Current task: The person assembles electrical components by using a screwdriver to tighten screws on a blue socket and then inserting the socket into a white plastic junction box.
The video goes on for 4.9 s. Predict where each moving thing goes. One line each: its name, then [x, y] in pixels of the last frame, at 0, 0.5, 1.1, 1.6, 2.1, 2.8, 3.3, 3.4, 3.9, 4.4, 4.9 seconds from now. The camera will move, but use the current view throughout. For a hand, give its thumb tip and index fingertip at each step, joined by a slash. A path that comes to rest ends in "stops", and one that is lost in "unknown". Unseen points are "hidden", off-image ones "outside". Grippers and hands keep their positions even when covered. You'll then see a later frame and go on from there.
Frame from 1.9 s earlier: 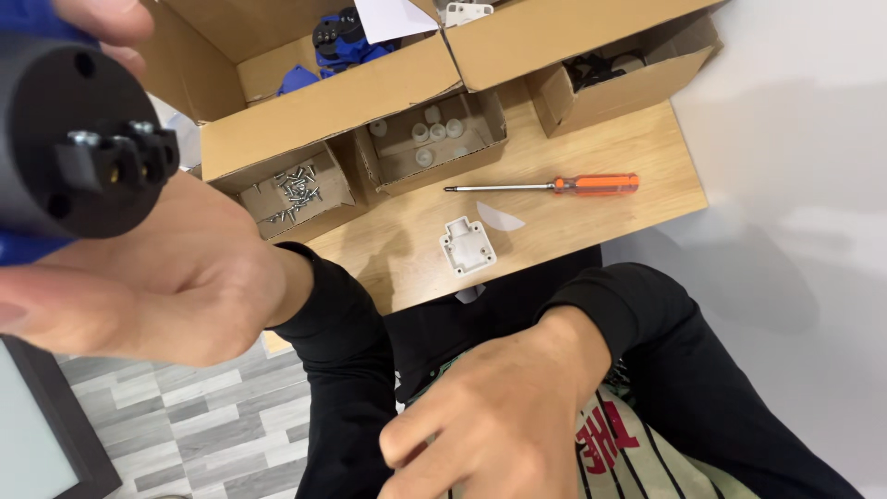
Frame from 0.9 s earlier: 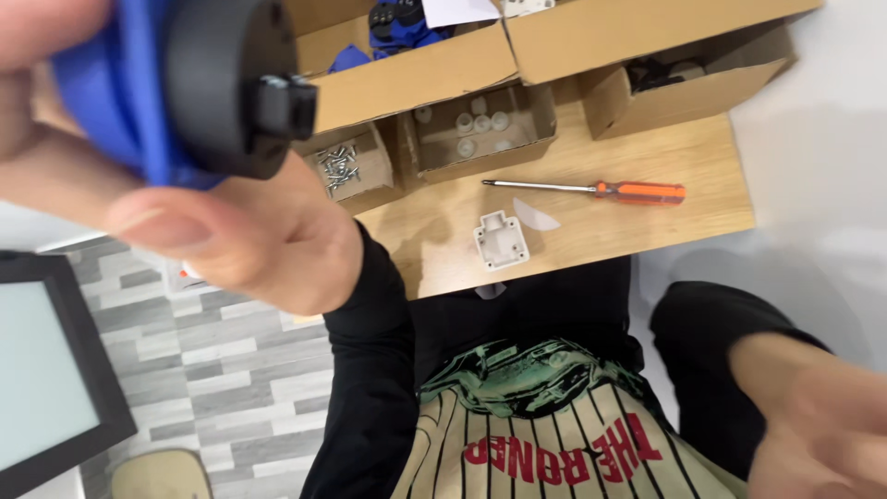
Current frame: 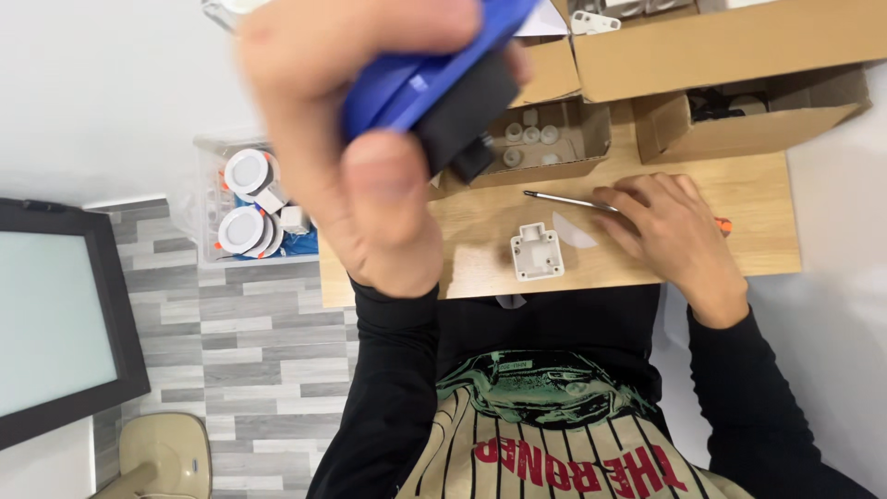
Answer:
blue socket with black back: [441, 90] [498, 27] [442, 44] [418, 25] [498, 31] [511, 51] [474, 0] outside [509, 1] outside outside
orange-handled screwdriver: [617, 209] [644, 203] [694, 69] [652, 74] [704, 69] [614, 107] [674, 60] [679, 57] [614, 59] [679, 71] [696, 77]
left hand: [388, 145]/[459, 27] [410, 20]/outside [394, 53]/outside outside outside [475, 16]/[550, 25] outside outside outside outside outside
right hand: [599, 218]/[599, 196] [655, 227]/[638, 199] [758, 76]/[742, 58] [668, 52]/[748, 150] [651, 71]/[745, 155] [721, 75]/[629, 88] [648, 31]/[617, 54] [655, 24]/[619, 51] [691, 12]/[627, 51] [666, 33]/[605, 53] [740, 52]/[643, 68]

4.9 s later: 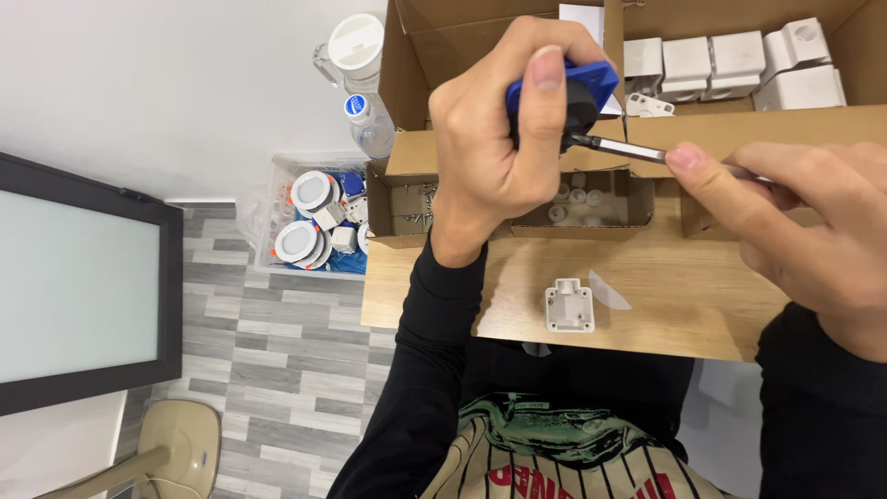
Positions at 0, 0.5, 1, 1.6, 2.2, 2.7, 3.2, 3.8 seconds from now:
blue socket with black back: [575, 97] [545, 115] [556, 106] [542, 98] [513, 93] [556, 104] [574, 109] [581, 117]
orange-handled screwdriver: [732, 171] [719, 173] [712, 172] [613, 153] [681, 158] [683, 150] [735, 155] [665, 167]
left hand: [543, 55]/[594, 69] [502, 59]/[577, 79] [519, 51]/[589, 81] [500, 48]/[559, 68] [464, 61]/[529, 42] [532, 71]/[586, 68] [549, 57]/[599, 79] [556, 85]/[597, 85]
right hand: [776, 154]/[683, 157] [765, 167]/[678, 162] [758, 149]/[663, 164] [693, 134]/[625, 146] [716, 149]/[696, 138] [707, 139]/[694, 131] [775, 121]/[682, 131] [702, 162]/[671, 140]

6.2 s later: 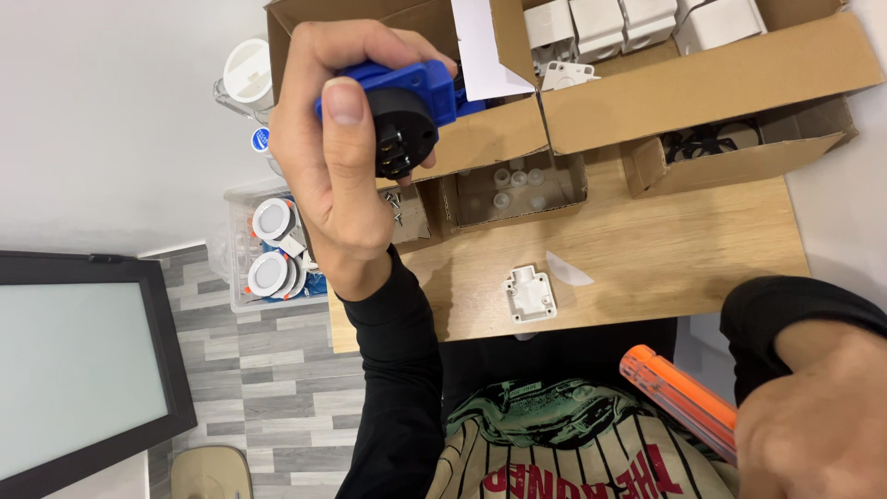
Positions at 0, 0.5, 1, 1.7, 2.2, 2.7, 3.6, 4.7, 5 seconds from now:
blue socket with black back: [395, 114] [352, 73] [340, 45] [374, 45] [377, 52] [431, 126] [573, 128] [545, 131] [523, 145]
orange-handled screwdriver: hidden hidden [659, 380] [689, 456] [679, 452] [733, 339] [709, 196] [752, 146] [768, 135]
left hand: [342, 85]/[399, 66] [333, 118]/[319, 17] [391, 99]/outside [422, 102]/outside [450, 122]/outside [525, 158]/[382, 44] [542, 210]/[606, 38] [436, 156]/[604, 77] [391, 139]/[594, 48]

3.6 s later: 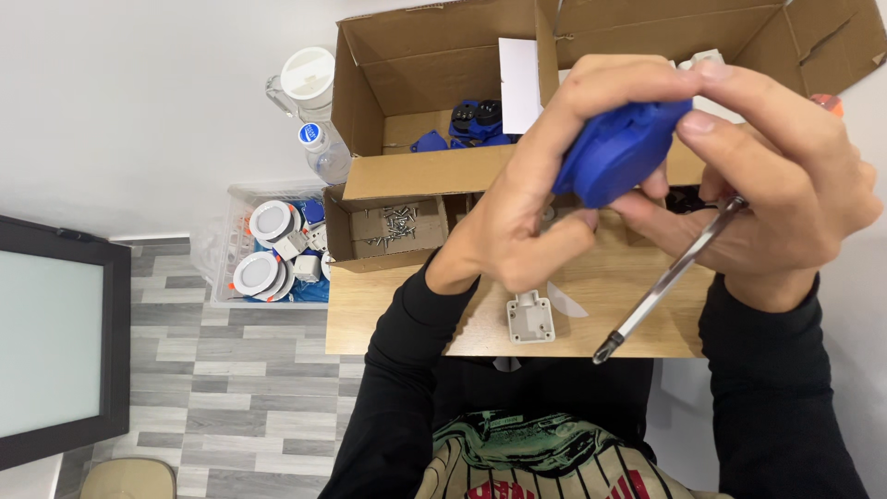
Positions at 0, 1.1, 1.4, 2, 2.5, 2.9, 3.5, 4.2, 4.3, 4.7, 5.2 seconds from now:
blue socket with black back: [621, 150] [595, 147] [575, 156] [611, 127] [602, 147] [601, 138] [601, 126] [623, 143] [626, 140] [616, 134] [621, 117]
orange-handled screwdriver: [721, 222] [754, 190] [767, 182] [685, 211] [775, 203] [686, 229] [670, 215] [753, 211] [756, 211] [743, 217] [739, 223]
left hand: [587, 212]/[671, 77] [552, 130]/[659, 109] [524, 110]/[652, 88] [590, 136]/[649, 38] [562, 134]/[656, 59] [570, 122]/[643, 50] [596, 148]/[643, 40] [580, 166]/[625, 79] [623, 180]/[630, 75] [623, 167]/[610, 79] [615, 135]/[621, 75]
right hand: [626, 187]/[695, 131] [690, 201]/[660, 132] [725, 191]/[663, 151] [596, 192]/[643, 114] [707, 199]/[665, 146] [616, 202]/[641, 125] [594, 171]/[631, 119] [677, 135]/[679, 78] [680, 134]/[681, 88] [677, 143]/[685, 96] [668, 136]/[689, 78]

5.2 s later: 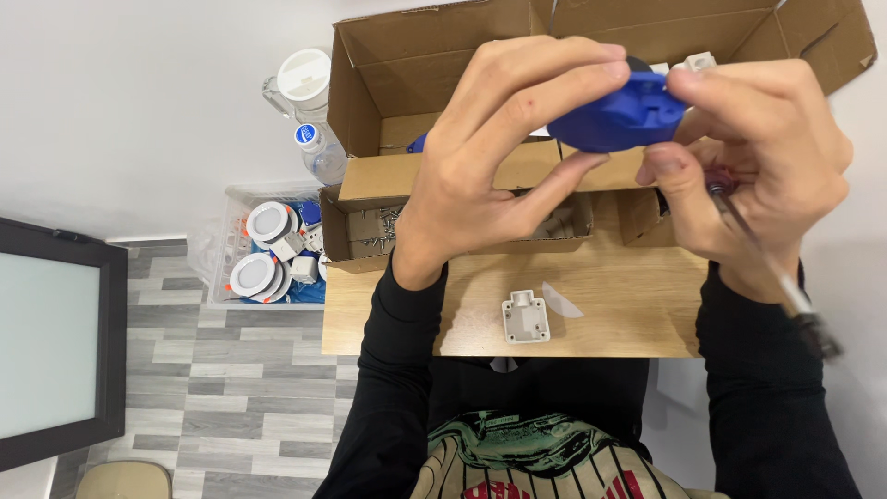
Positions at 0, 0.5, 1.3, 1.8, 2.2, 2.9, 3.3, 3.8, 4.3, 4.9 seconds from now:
blue socket with black back: [617, 114] [571, 129] [489, 86] [476, 117] [399, 117] stops
orange-handled screwdriver: [735, 222] [676, 216] [545, 324] [539, 314] [658, 240] [713, 261] [732, 264] [737, 275] [745, 274] [736, 293]
white plastic junction box: [525, 317] [525, 317] [525, 317] [517, 314] [573, 211] [636, 198] [641, 191] [665, 191] [632, 171] [630, 171]
left hand: [611, 134]/[617, 73] [547, 135]/[604, 89] [509, 98]/[504, 58] [493, 116]/[492, 81] [583, 183]/[597, 113] [597, 250]/[635, 105] [589, 262]/[631, 82] [608, 278]/[630, 91] [633, 217]/[599, 117] [605, 226]/[589, 139]
right hand: [664, 135]/[684, 78] [617, 123]/[617, 106] [539, 343]/[513, 321] [544, 328]/[517, 304] [590, 267]/[595, 176] [597, 256]/[680, 158] [609, 251]/[709, 171] [632, 246]/[744, 179] [650, 238]/[765, 185] [687, 213]/[729, 201]

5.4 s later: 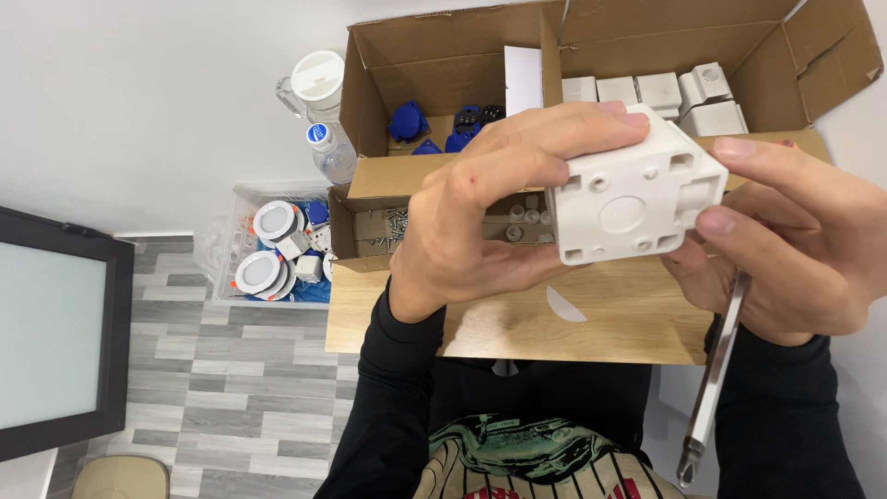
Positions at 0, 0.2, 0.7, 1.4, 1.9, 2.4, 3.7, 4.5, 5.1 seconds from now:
orange-handled screwdriver: [735, 305] [735, 305] [734, 287] [720, 275] [645, 306] [641, 291] [629, 288] stops
white plastic junction box: [635, 191] [638, 191] [628, 197] [572, 179] [509, 318] [520, 328] [529, 324] stops
translucent half-round plastic piece: [564, 305] [564, 305] [564, 305] [564, 305] [564, 305] [564, 305] [557, 339] hidden hidden
left hand: [610, 236]/[563, 177] [613, 237]/[559, 185] [627, 240]/[563, 174] [582, 214]/[563, 132] [521, 349]/[503, 289] [529, 355]/[514, 303] [540, 348]/[518, 301] stops
right hand: [703, 228]/[719, 215] [703, 234]/[721, 215] [687, 225]/[708, 201] [642, 304]/[698, 194] [639, 302]/[647, 307] [625, 281]/[630, 286] [577, 339]/[575, 339] [567, 337]/[560, 338] [566, 339]/[563, 336]

